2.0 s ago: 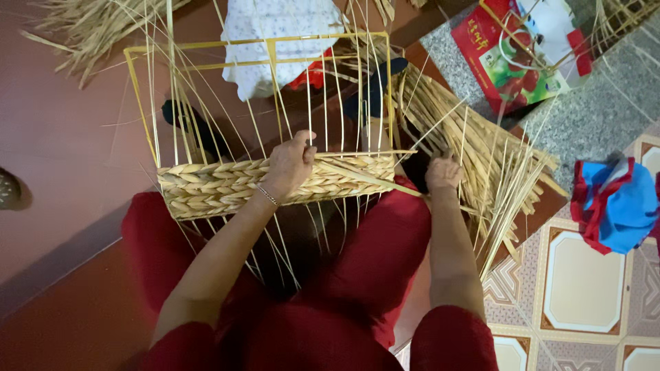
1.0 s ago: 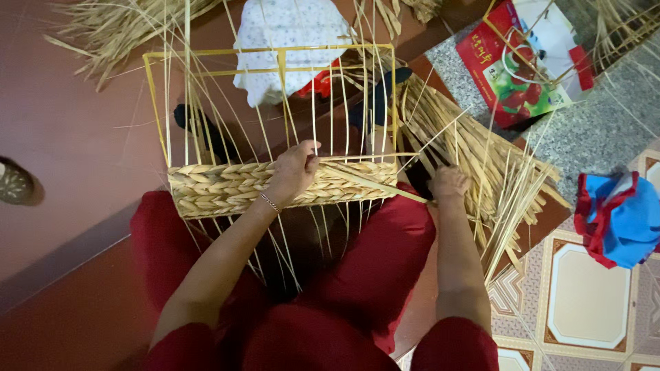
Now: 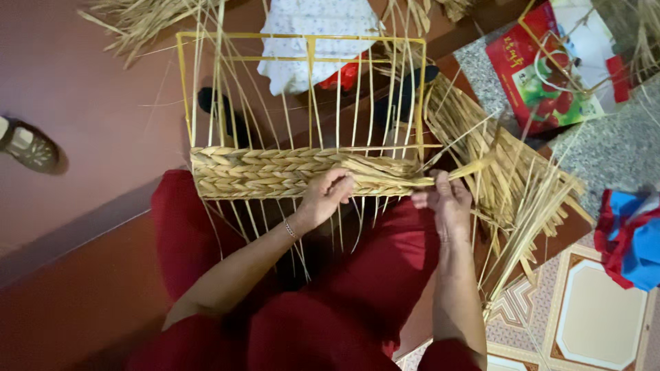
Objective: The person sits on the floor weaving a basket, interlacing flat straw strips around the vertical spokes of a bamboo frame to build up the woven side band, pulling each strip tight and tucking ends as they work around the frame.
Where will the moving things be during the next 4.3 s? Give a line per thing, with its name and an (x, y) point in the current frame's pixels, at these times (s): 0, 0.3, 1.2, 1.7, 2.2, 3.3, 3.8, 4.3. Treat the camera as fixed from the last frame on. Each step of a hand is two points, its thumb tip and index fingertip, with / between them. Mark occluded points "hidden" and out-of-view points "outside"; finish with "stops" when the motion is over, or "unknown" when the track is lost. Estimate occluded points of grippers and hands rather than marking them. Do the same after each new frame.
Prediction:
wide flat straw strip: (464, 170) (456, 159) (449, 151) (445, 150) (439, 152) (448, 140) (461, 151) (462, 163)
narrow flat straw strip: (402, 183) (454, 205) (446, 202) (446, 202) (458, 195) (482, 137) (487, 167) (497, 165)
left hand: (350, 183)/(354, 178) (344, 177)/(350, 176) (331, 161)/(326, 161) (342, 147)/(335, 145) (339, 153)/(349, 147) (351, 154)/(356, 145) (351, 153)/(349, 150) (354, 143)/(348, 123)
right hand: (442, 173)/(429, 177) (375, 182)/(382, 176) (345, 155)/(354, 153) (350, 156)/(354, 154) (386, 172)/(389, 170) (359, 139)/(354, 135) (367, 153)/(387, 153) (390, 173)/(405, 166)

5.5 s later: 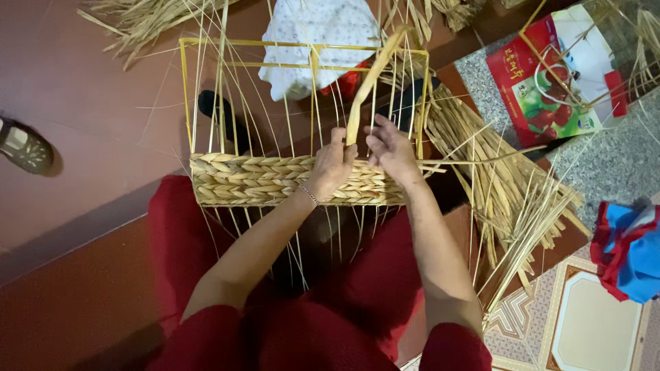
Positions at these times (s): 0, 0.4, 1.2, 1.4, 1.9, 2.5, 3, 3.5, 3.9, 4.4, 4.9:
wide flat straw strip: (366, 88) (403, 78) (451, 111) (455, 116) (463, 142) (450, 181) (445, 184) (468, 184) (466, 180) (461, 179) (462, 193)
narrow flat straw strip: (474, 161) (481, 172) (502, 202) (508, 203) (512, 199) (480, 245) (445, 196) (497, 222) (399, 137) (382, 103) (470, 142)
left hand: (353, 147)/(347, 138) (356, 152)/(361, 145) (397, 149)/(396, 140) (394, 131)/(397, 130) (377, 161)/(373, 150) (368, 151)/(363, 146) (356, 161)/(372, 153) (361, 184)/(384, 167) (375, 164)/(371, 163) (371, 154)/(361, 143) (375, 168)/(378, 161)
right hand: (371, 138)/(377, 119) (371, 150)/(368, 139) (391, 162)/(397, 153) (396, 153)/(400, 146) (395, 162)/(405, 150) (385, 176)/(403, 169) (461, 175)/(475, 173) (410, 193)/(412, 185) (439, 158)/(447, 151) (386, 151)/(384, 142) (376, 156)/(372, 149)

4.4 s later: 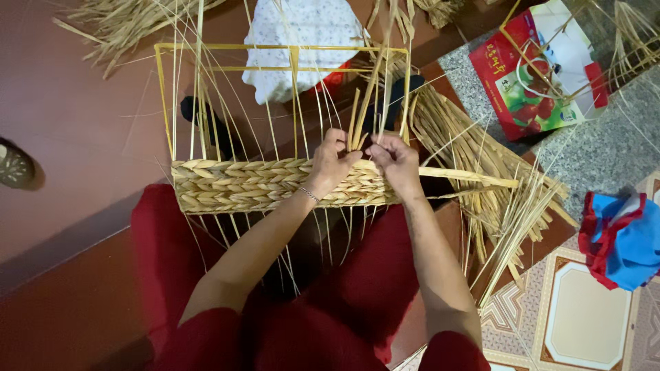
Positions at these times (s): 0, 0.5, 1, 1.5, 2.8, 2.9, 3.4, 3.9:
wide flat straw strip: (449, 174) (450, 188) (460, 192) (467, 213) (398, 112) (401, 116) (365, 104) (409, 107)
narrow flat straw strip: (367, 101) (455, 137) (471, 171) (481, 199) (485, 175) (489, 177) (474, 179) (482, 190)
left hand: (358, 153)/(348, 142) (364, 167)/(366, 159) (354, 170)/(355, 171) (358, 156)/(361, 140) (375, 161)/(368, 159) (375, 161)/(368, 160) (366, 153)/(360, 151) (373, 148)/(366, 146)
right hand: (374, 149)/(371, 140) (362, 155)/(358, 147) (375, 162)/(386, 157) (396, 175)/(398, 169) (449, 101)/(456, 89) (478, 78)/(482, 62) (383, 132)/(390, 113) (389, 133)/(386, 128)

